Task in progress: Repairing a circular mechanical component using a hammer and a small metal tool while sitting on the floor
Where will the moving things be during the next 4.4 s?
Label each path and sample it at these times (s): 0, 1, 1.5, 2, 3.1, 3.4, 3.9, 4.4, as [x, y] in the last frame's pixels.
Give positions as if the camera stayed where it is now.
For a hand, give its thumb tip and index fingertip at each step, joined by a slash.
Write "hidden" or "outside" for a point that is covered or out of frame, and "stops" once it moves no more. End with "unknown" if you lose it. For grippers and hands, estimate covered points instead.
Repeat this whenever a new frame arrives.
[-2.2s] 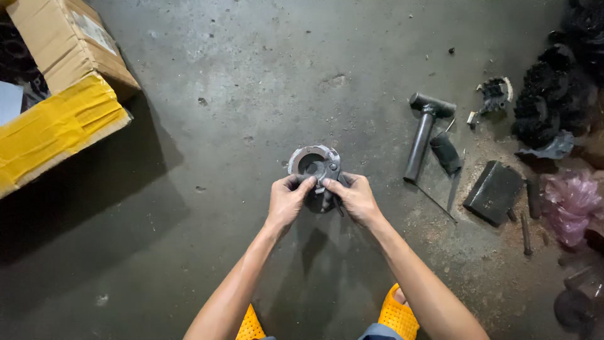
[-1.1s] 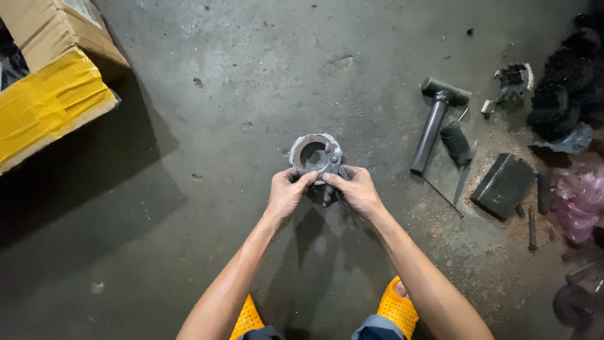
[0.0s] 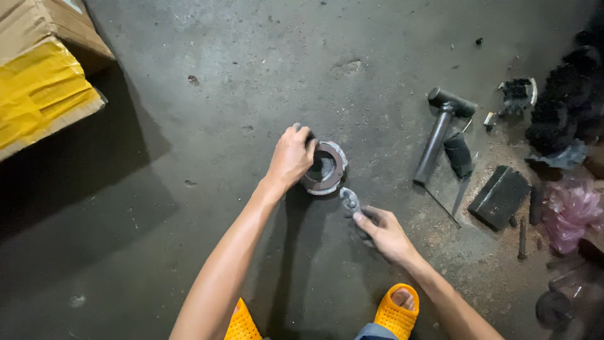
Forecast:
metal pliers: [355, 210] [385, 117] [369, 133] [352, 164] [349, 163] [349, 163] [349, 157] [350, 153]
left hand: [314, 143]/[309, 140] [322, 159]/[321, 142] [326, 152]/[324, 139] [325, 149]/[324, 139] [325, 150]/[324, 139] [324, 149]/[324, 139] [323, 148]/[324, 137] [326, 149]/[327, 145]
right hand: [352, 215]/[353, 215] [393, 114]/[374, 125] [371, 147]/[372, 147] [352, 151]/[352, 168] [346, 149]/[355, 157] stops

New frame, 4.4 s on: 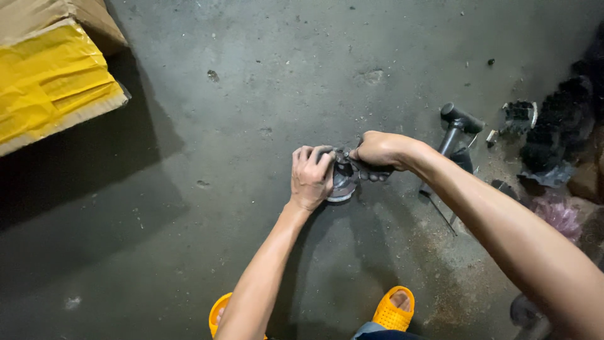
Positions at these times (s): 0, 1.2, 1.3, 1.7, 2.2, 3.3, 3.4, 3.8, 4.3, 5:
round metal clutch assembly: [335, 175] [333, 173] [331, 172] [331, 173] [326, 169] [324, 170] [319, 171] [317, 163] [333, 148] [326, 143]
metal pliers: [355, 163] [353, 163] [350, 160] [352, 161] [347, 160] [398, 123] [385, 131] [363, 126] [355, 139] [338, 147]
left hand: [332, 159]/[334, 155] [328, 158]/[336, 151] [326, 157]/[334, 151] [326, 158]/[334, 152] [324, 150]/[325, 142] [323, 204]/[340, 154] [320, 202]/[334, 153] [334, 179]/[317, 139] [342, 154]/[342, 147] [324, 136]/[321, 131]
right hand: [354, 157]/[359, 169] [352, 153]/[364, 172] [348, 154]/[360, 171] [347, 153]/[360, 172] [352, 159]/[360, 176] [390, 133]/[394, 127] [381, 138]/[384, 131] [368, 139]/[374, 132] [348, 153]/[360, 151] [337, 154]/[336, 172]

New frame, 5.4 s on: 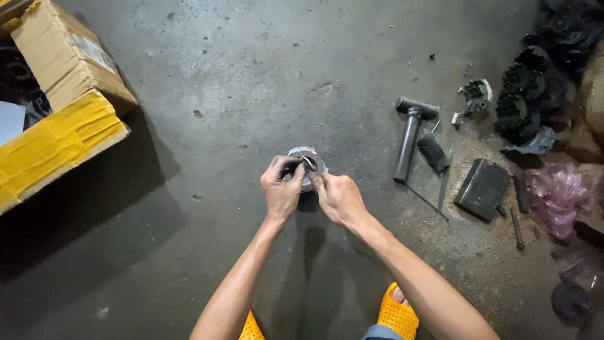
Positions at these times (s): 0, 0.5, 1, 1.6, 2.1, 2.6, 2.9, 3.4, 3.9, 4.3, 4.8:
metal pliers: [314, 170] [315, 169] [332, 161] [327, 162] [328, 163] [331, 192] [332, 196] [335, 188] stops
left hand: [302, 164]/[301, 163] [303, 164]/[302, 163] [282, 181]/[281, 182] [300, 181]/[296, 177] [303, 191]/[299, 185] [303, 187]/[302, 176] [308, 186]/[305, 175] [303, 181]/[306, 173] [306, 182]/[309, 173] stops
right hand: [312, 178]/[322, 189] [316, 177]/[319, 187] [311, 179]/[328, 173] [310, 181]/[327, 176] [310, 180]/[328, 176] [327, 189]/[333, 199] [336, 182]/[346, 188] [332, 182]/[340, 186] [334, 178]/[345, 193] [332, 183]/[341, 188] [330, 184]/[344, 192]

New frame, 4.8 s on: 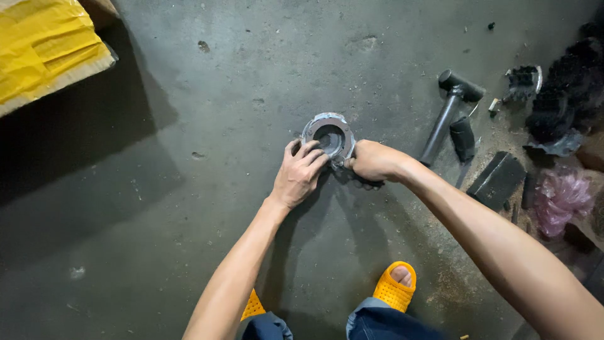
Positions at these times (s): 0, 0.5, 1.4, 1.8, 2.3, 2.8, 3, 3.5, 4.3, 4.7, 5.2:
round metal clutch assembly: [328, 139] [328, 137] [338, 127] [338, 140] [353, 139] [366, 110] [366, 110] [366, 110] [364, 111] [361, 109] [367, 107]
metal pliers: [347, 170] [345, 169] [344, 148] [411, 102] [398, 92] [388, 127] [389, 127] [356, 135] stops
left hand: [325, 162]/[328, 157] [323, 161]/[326, 157] [316, 153]/[318, 124] [330, 169]/[316, 124] [329, 166]/[337, 122] [365, 146]/[362, 139] [342, 133]/[338, 131] [353, 129]/[351, 125] [351, 130]/[351, 134] [348, 125]/[349, 126] [352, 127]/[353, 127]
right hand: [347, 167]/[358, 176] [346, 161]/[361, 175] [350, 160]/[351, 159] [402, 112]/[408, 114] [386, 107]/[391, 107] [376, 139]/[375, 145] [380, 136]/[377, 139] [363, 146]/[359, 160] [362, 147]/[364, 162] stops

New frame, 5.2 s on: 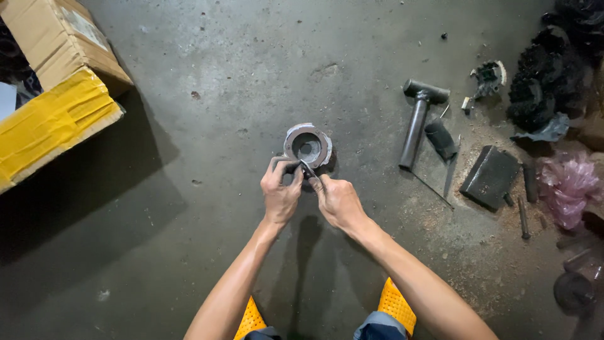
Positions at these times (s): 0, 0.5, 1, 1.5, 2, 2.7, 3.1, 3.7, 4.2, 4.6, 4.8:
metal pliers: [311, 172] [309, 171] [308, 173] [327, 163] [326, 164] [311, 177] [311, 176] [337, 168] [337, 149] stops
left hand: [300, 166]/[299, 166] [299, 165]/[298, 167] [299, 166]/[298, 168] [307, 171]/[306, 173] [316, 177]/[317, 172] [299, 168]/[297, 166] [300, 170]/[298, 171] [306, 165]/[305, 165] [310, 167]/[305, 167] [312, 170]/[304, 168] [313, 176]/[309, 172]
right hand: [316, 181]/[323, 191] [315, 179]/[322, 189] [313, 182]/[321, 192] [310, 172]/[317, 182] [316, 174]/[322, 180] [315, 184]/[319, 199] [316, 184]/[324, 197] [337, 175]/[337, 185] [319, 165]/[333, 163] stops

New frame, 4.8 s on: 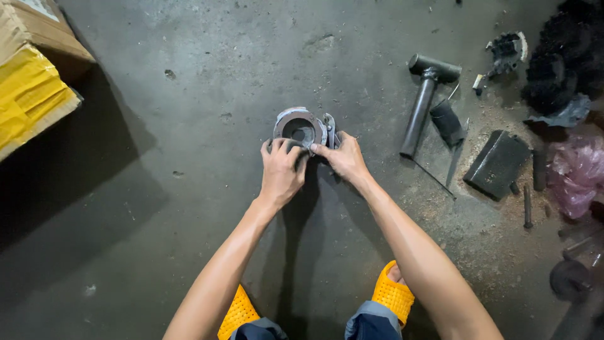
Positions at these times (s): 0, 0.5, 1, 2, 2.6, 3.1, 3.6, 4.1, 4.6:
round metal clutch assembly: [300, 132] [301, 132] [307, 133] [314, 137] [316, 137] [315, 137] [316, 135] [320, 135] [323, 135]
metal pliers: [331, 133] [336, 133] [345, 172] [349, 166] [348, 166] [346, 167] [348, 163] [344, 144] [353, 158]
left hand: [308, 158]/[304, 153] [307, 159]/[309, 151] [310, 162]/[308, 149] [315, 161]/[318, 154] [315, 161]/[320, 153] [314, 160]/[320, 153] [314, 157]/[319, 151] [315, 164]/[299, 127] [315, 164]/[303, 128]
right hand: [310, 148]/[328, 145] [314, 149]/[332, 149] [345, 159]/[348, 172] [339, 162]/[349, 168] [339, 157]/[349, 173] [338, 157]/[348, 175] [339, 152]/[353, 167] [350, 158]/[356, 160] [360, 170]/[363, 171]

